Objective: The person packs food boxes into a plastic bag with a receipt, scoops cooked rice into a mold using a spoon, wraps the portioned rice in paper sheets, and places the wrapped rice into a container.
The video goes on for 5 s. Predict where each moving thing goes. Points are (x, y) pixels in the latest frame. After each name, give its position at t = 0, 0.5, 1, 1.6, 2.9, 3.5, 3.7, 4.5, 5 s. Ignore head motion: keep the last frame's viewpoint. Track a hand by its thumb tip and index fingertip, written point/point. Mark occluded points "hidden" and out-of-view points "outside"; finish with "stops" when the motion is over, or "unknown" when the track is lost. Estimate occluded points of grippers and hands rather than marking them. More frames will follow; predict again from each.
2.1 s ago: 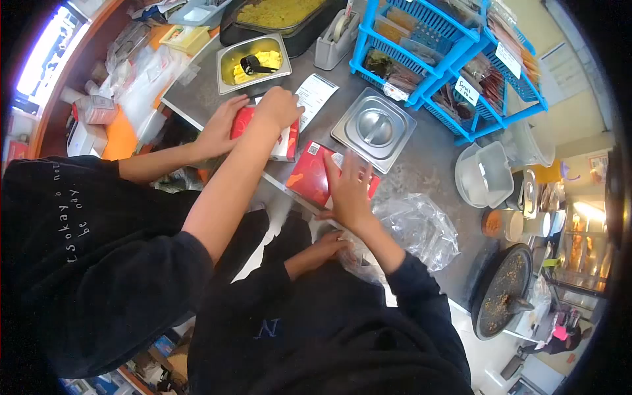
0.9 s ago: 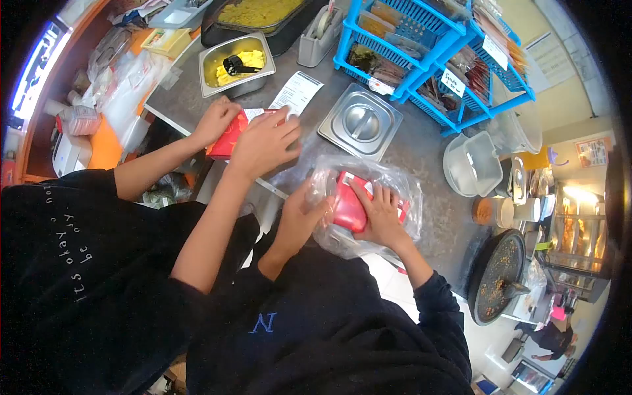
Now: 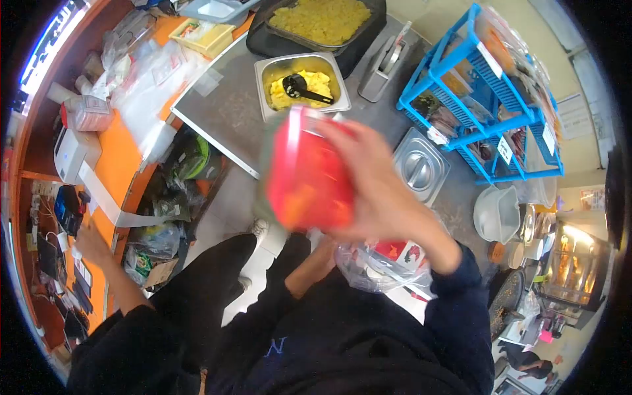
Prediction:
red food box: (397, 252) (397, 252) (397, 252) (397, 252) (336, 192) (285, 161) (269, 157) stops
red food box: (308, 173) (375, 243) (392, 223) (357, 190) (283, 175) (246, 158) (263, 139) stops
clear plastic carrier bag: (380, 262) (413, 224) (408, 219) (358, 192) (317, 184) (252, 162) (283, 158) (283, 150) (283, 150)
square steel lid: (419, 168) (419, 168) (419, 168) (419, 168) (421, 182) (297, 79) (287, 70) hidden hidden
left hand: (347, 243)/(354, 229) (346, 204)/(350, 197) (386, 246)/(381, 240) (321, 182)/(293, 152) (216, 94)/(238, 78) (157, 58)/(175, 43) (142, 64)/(167, 40) outside outside
right hand: (330, 224)/(325, 127) (379, 278)/(395, 220) (387, 256)/(399, 205) (346, 229)/(353, 178) (427, 188)/(431, 173) (300, 78)/(289, 63) (271, 45)/(274, 39) outside outside

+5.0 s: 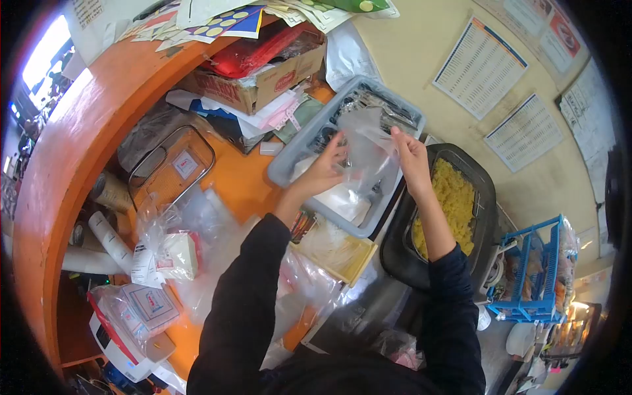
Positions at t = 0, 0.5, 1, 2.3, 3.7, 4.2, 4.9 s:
red food box: (418, 380) (418, 380) (418, 380) (418, 380) outside outside outside
red food box: (400, 351) (400, 351) (400, 351) (400, 351) outside outside outside
clear plastic carrier bag: (398, 349) (398, 349) (366, 357) (449, 374) (387, 343) (381, 339) (363, 357)
small clear plastic sheet: (367, 148) (487, 340) hidden hidden hidden hidden hidden
left hand: (353, 171)/(351, 150) (489, 327)/(496, 288) outside/(422, 391) (495, 344)/(490, 339) outside outside/(428, 374) (425, 393)/outside
right hand: (393, 130)/(391, 153) (492, 354)/(519, 338) (377, 375)/(381, 367) (514, 338)/(519, 330) outside outside (463, 380)/(466, 360)

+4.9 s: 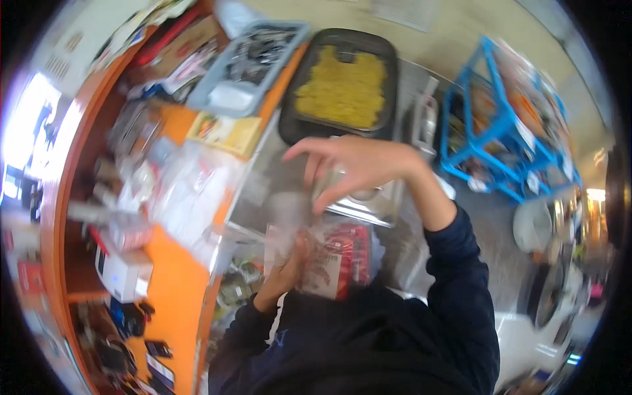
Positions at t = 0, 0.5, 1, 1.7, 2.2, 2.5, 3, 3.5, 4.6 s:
red food box: (357, 255) (268, 210) hidden hidden hidden hidden hidden hidden (407, 255)
red food box: (314, 265) (244, 225) (281, 240) (386, 261) (361, 248) stops
clear plastic carrier bag: (316, 255) (255, 242) (301, 241) (362, 254) (377, 251) (369, 256) (361, 254) (360, 253) (366, 251)
left hand: (299, 241)/(307, 256) (261, 226)/(277, 237) (313, 227)/(321, 241) (391, 252)/(386, 259) (400, 257)/(403, 244) (394, 259)/(387, 251) (385, 259)/(378, 253) (375, 258)/(381, 250) (371, 263)/(373, 239)
right hand: (308, 197)/(291, 159) (240, 143)/(243, 142) (242, 118)/(242, 118) (408, 265)/(411, 258) (379, 286)/(383, 280) (377, 261)/(383, 266) (378, 258)/(385, 264) (388, 255)/(392, 254) (437, 210)/(447, 206)

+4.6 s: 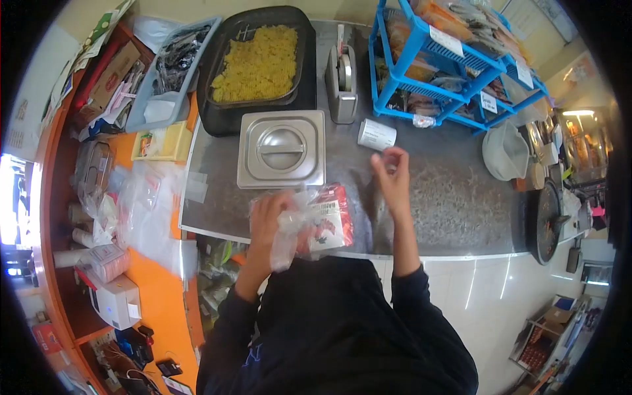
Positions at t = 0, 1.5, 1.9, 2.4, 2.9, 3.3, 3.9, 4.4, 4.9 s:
printed paper receipt: (376, 135) (160, 309) (156, 313) (149, 319) (133, 300) (210, 298) (316, 249) (310, 237) (310, 237)
white name label: hidden (129, 319) (128, 321) (108, 317) (126, 327) (184, 327) (292, 253) (296, 249) (296, 249)
left hand: (302, 231)/(293, 204) (142, 318)/(141, 314) (138, 321)/(140, 317) (136, 333)/(136, 323) (111, 312)/(111, 292) (154, 305)/(176, 279) (298, 246)/(251, 228) (282, 263)/(266, 248) (313, 249)/(307, 220)
right hand: (372, 156)/(386, 149) (137, 320)/(132, 319) (134, 320)/(130, 320) (110, 316)/(111, 314) (141, 348)/(136, 335) (207, 326)/(201, 292) (320, 250)/(332, 227) (351, 246)/(365, 229) (519, 172)/(523, 171)

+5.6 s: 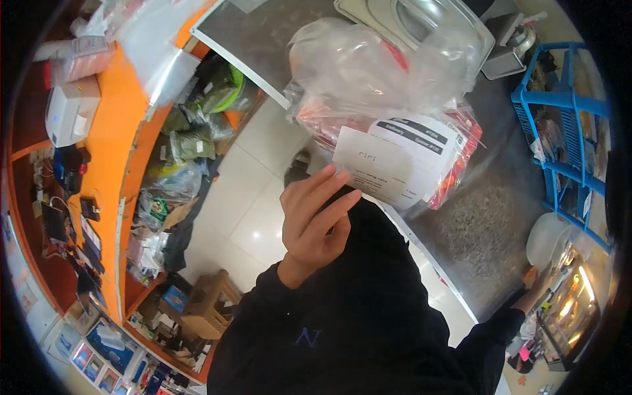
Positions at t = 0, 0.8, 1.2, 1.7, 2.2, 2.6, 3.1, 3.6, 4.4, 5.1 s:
left hand: (338, 203)/(351, 193) (364, 217)/(370, 191) (401, 257)/(417, 243) (485, 278)/(510, 275) (363, 252)/(388, 249) (391, 235)/(419, 226) (396, 188)/(418, 163) (450, 324)/(465, 333) (445, 381)/(445, 384) (512, 365)/(516, 364)
right hand: (551, 262)/(552, 263) (585, 258)/(592, 260) (568, 288)/(569, 291) (535, 287)/(532, 285) (520, 51)/(503, 56) (502, 98)/(495, 103) (429, 181)/(453, 188) (441, 291)/(436, 286) (437, 359)/(435, 358) (423, 357)/(418, 356)

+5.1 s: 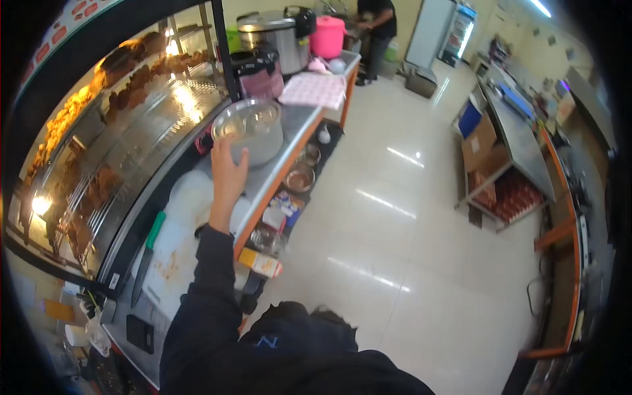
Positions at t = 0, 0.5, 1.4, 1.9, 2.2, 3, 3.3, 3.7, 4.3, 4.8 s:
round steel pot lid: (247, 121) (242, 115) (167, 242) (170, 232) stops
white plastic rice mold: (337, 66) (337, 66) (335, 63) (340, 65) (318, 87) (240, 153) stops
white rice spoon: hidden (259, 115) (259, 115) (259, 115) (259, 115) (234, 107) (240, 123) (226, 115) (249, 124) (242, 129)
left hand: (244, 151)/(235, 139) (239, 114)/(232, 115) (158, 238)/(146, 244) (308, 68)/(304, 75) (302, 86)/(307, 78) (244, 134)/(227, 163) (243, 130)/(226, 156) (237, 132)/(224, 158) (238, 137)/(225, 161) (243, 134)/(227, 156)
right hand: (369, 349)/(370, 355) (366, 113)/(364, 114) (333, 68)/(334, 56) (336, 63)/(333, 64) (312, 68)/(305, 68) (240, 105)/(238, 106) (242, 119)/(242, 119) (236, 109)/(234, 109) (255, 113)/(253, 114) (247, 121)/(249, 121)

